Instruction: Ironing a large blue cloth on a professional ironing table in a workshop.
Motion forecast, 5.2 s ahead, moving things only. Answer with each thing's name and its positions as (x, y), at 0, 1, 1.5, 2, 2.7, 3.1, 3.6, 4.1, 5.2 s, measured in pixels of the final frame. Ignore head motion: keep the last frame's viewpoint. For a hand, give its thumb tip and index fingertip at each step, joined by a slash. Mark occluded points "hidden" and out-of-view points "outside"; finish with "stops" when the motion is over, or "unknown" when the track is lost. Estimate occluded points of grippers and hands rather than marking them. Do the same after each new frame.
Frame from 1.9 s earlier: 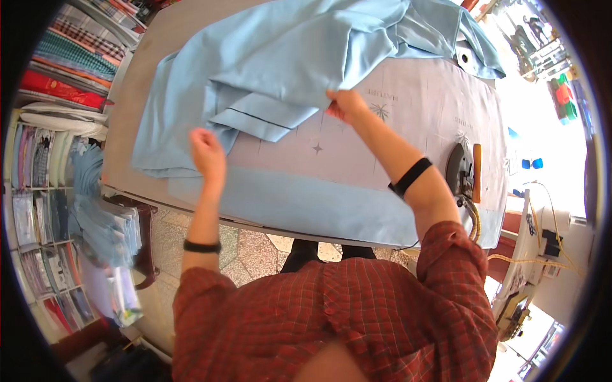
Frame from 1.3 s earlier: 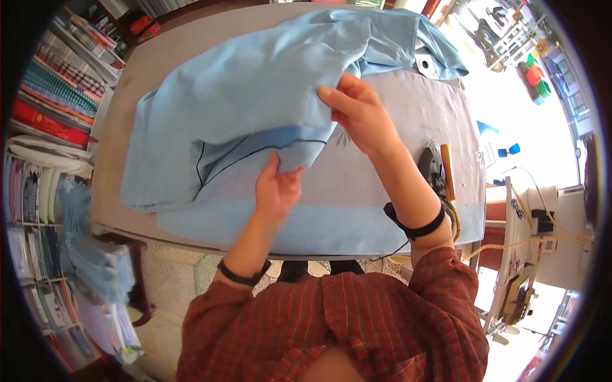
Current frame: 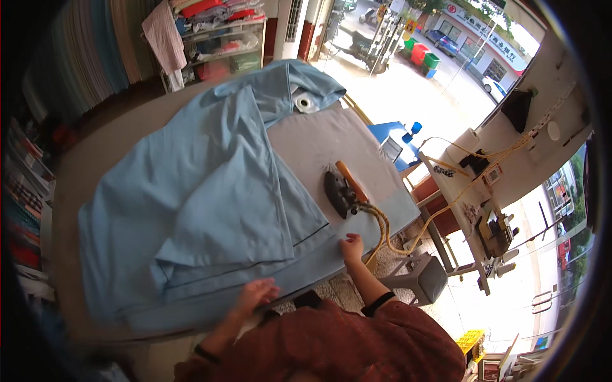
large light blue cloth: (206, 196) (199, 215) (201, 215) (202, 216) (170, 147) (198, 206) (216, 226) (229, 225) (213, 188)
black steam iron with orange handle: (342, 191) (342, 191) (342, 191) (342, 191) (342, 191) (342, 191) (342, 191) (342, 191) (301, 188)
left hand: (268, 281)/(272, 282) (156, 281)/(149, 275) (164, 289)/(165, 281) (170, 299)/(167, 284) (68, 263)/(61, 250) (91, 315)/(88, 310) (140, 321)/(140, 321) (318, 271)/(317, 247) (279, 147)/(279, 133)
right hand: (341, 239)/(348, 235) (278, 227)/(284, 223) (320, 210)/(324, 203) (325, 221)/(334, 214) (325, 81)/(321, 78) (326, 187)/(328, 190) (330, 227)/(338, 220) (351, 187)/(356, 174) (308, 196)/(313, 190)

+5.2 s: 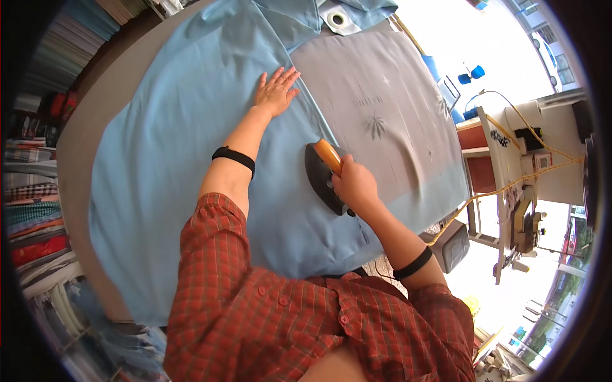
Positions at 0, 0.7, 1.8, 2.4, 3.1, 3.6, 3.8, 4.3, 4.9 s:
large light blue cloth: (210, 158) (221, 166) (226, 217) (212, 203) (217, 193) (214, 204) (215, 203) stops
black steam iron with orange handle: (327, 176) (301, 96) (394, 184) (342, 187) (310, 113) (342, 267) (378, 203) (275, 202) (262, 106)
left hand: (297, 92)/(296, 72) (352, 225)/(354, 200) (307, 270)/(315, 256) (304, 305)/(309, 300) (300, 306)/(309, 300) (299, 303)/(309, 300) (300, 303)/(309, 300) (293, 312)/(298, 312) (290, 312)/(294, 308)
right hand: (336, 178)/(344, 168) (308, 86)/(311, 90) (404, 173)/(408, 172) (353, 173)/(358, 169) (313, 99)/(315, 104) (355, 265)/(356, 252) (391, 194)/(395, 185) (283, 190)/(286, 173) (263, 89)/(267, 92)

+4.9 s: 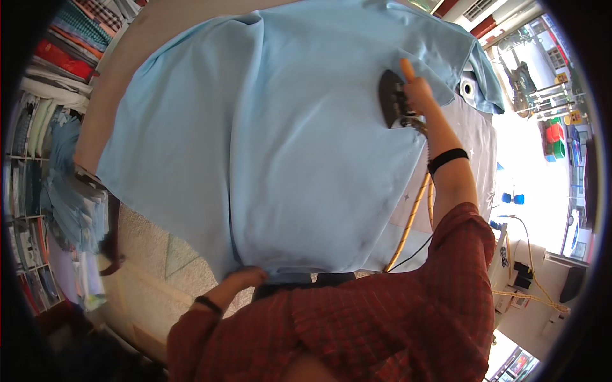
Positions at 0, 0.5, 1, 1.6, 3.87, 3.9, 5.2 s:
large light blue cloth: (277, 138) (275, 128) (259, 133) (276, 131) (303, 118) (300, 117) (264, 130)
black steam iron with orange handle: (397, 97) (273, 175) (312, 62) (310, 210) (470, 186) (463, 183) (273, 203)
left hand: (262, 281)/(267, 280) (263, 282)/(268, 279) (269, 290)/(271, 287) (264, 283)/(269, 282) (389, 214)/(407, 204) (390, 215)/(408, 205) (142, 183)/(150, 179)
right hand: (404, 88)/(403, 93) (282, 171)/(279, 161) (315, 48)/(319, 51) (317, 214)/(315, 203) (478, 195)/(483, 188) (475, 193)/(480, 184) (282, 204)/(281, 189)

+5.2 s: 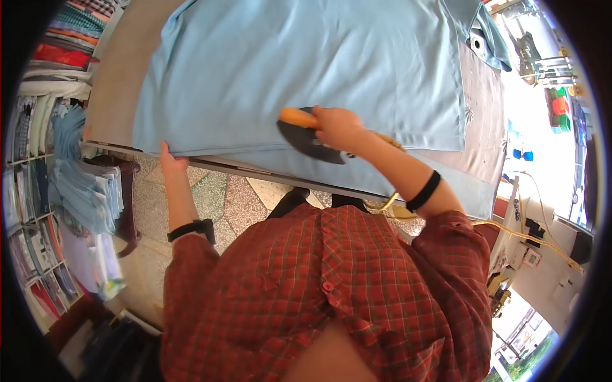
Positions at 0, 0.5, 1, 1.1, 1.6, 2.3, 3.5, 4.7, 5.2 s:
large light blue cloth: (292, 72) (303, 75) (310, 62) (310, 62) (292, 47) (297, 50) (299, 59) hidden (351, 61)
black steam iron with orange handle: (311, 134) (376, 124) (449, 128) (413, 108) (360, 68) (330, 26) (273, 102) (458, 110) (454, 62)
left hand: (162, 140)/(170, 136) (159, 149)/(165, 143) (172, 113)/(157, 108) (232, 79)/(226, 62) (256, 66)/(253, 47) (244, 42)/(238, 24) (212, 110)/(207, 90) unknown
right hand: (320, 133)/(318, 119) (392, 124)/(393, 115) (459, 131)/(464, 130) (428, 114)/(434, 110) (373, 75)/(382, 69) (347, 28)/(351, 26) (284, 106)/(287, 96) (462, 107)/(462, 106) (458, 61)/(456, 63)

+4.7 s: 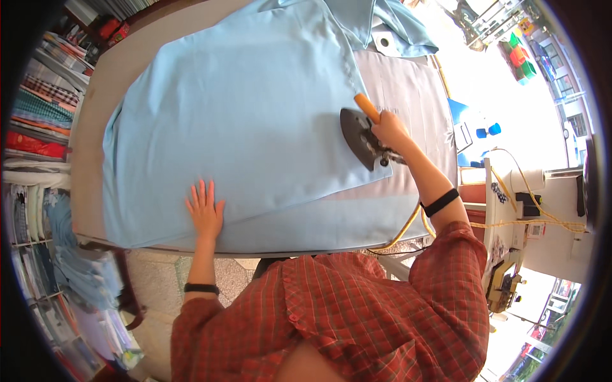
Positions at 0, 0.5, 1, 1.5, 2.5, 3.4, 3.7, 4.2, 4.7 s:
large light blue cloth: hidden (249, 129) (240, 133) (218, 146) (225, 146) (242, 137) (226, 138) (226, 129) (287, 134)
black steam iron with orange handle: (364, 135) (356, 81) (379, 205) (262, 202) (233, 200) (409, 179) stops
right hand: (375, 126)/(378, 124) (366, 74)/(366, 76) (393, 201)/(393, 192) (273, 195)/(275, 181) (239, 196)/(242, 186) (401, 158)/(411, 142) (377, 157)/(380, 153) (422, 91)/(422, 91) (437, 123)/(433, 122)

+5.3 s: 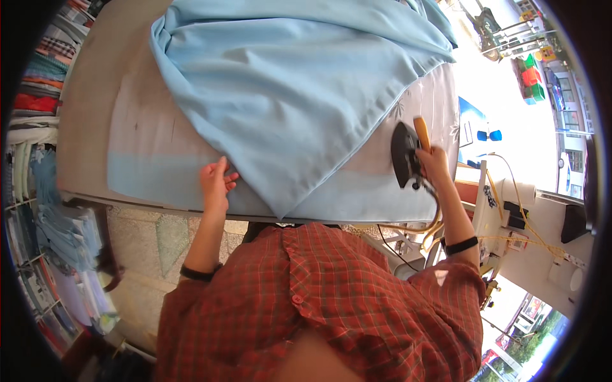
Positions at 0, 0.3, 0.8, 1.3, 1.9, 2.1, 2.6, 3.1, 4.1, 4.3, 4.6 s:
large light blue cloth: (292, 95) (286, 102) (280, 105) (277, 104) (274, 92) (275, 91) (272, 99) (267, 102) (281, 89) (285, 93) (284, 108)
black steam iron with orange handle: (409, 154) (370, 100) (336, 133) (334, 128) (335, 131) (335, 131) (335, 131) (335, 131) (221, 127) (216, 121) (271, 177)
left hand: (225, 159)/(222, 162) (252, 177)/(248, 174) (275, 214)/(274, 214) (272, 214)/(271, 213) (172, 90)/(179, 94) (174, 75)/(176, 79) (184, 120)/(185, 125) (218, 162)/(220, 170) (182, 121)/(180, 121) stops
right hand: (418, 150)/(422, 155) (388, 94)/(390, 99) (351, 128)/(352, 122) (346, 123)/(350, 117) (343, 164)/(351, 162) (345, 175)/(346, 176) (342, 167)/(342, 173) (349, 267)/(355, 266) (221, 116)/(229, 110) (215, 110)/(220, 107) (273, 178)/(275, 170)

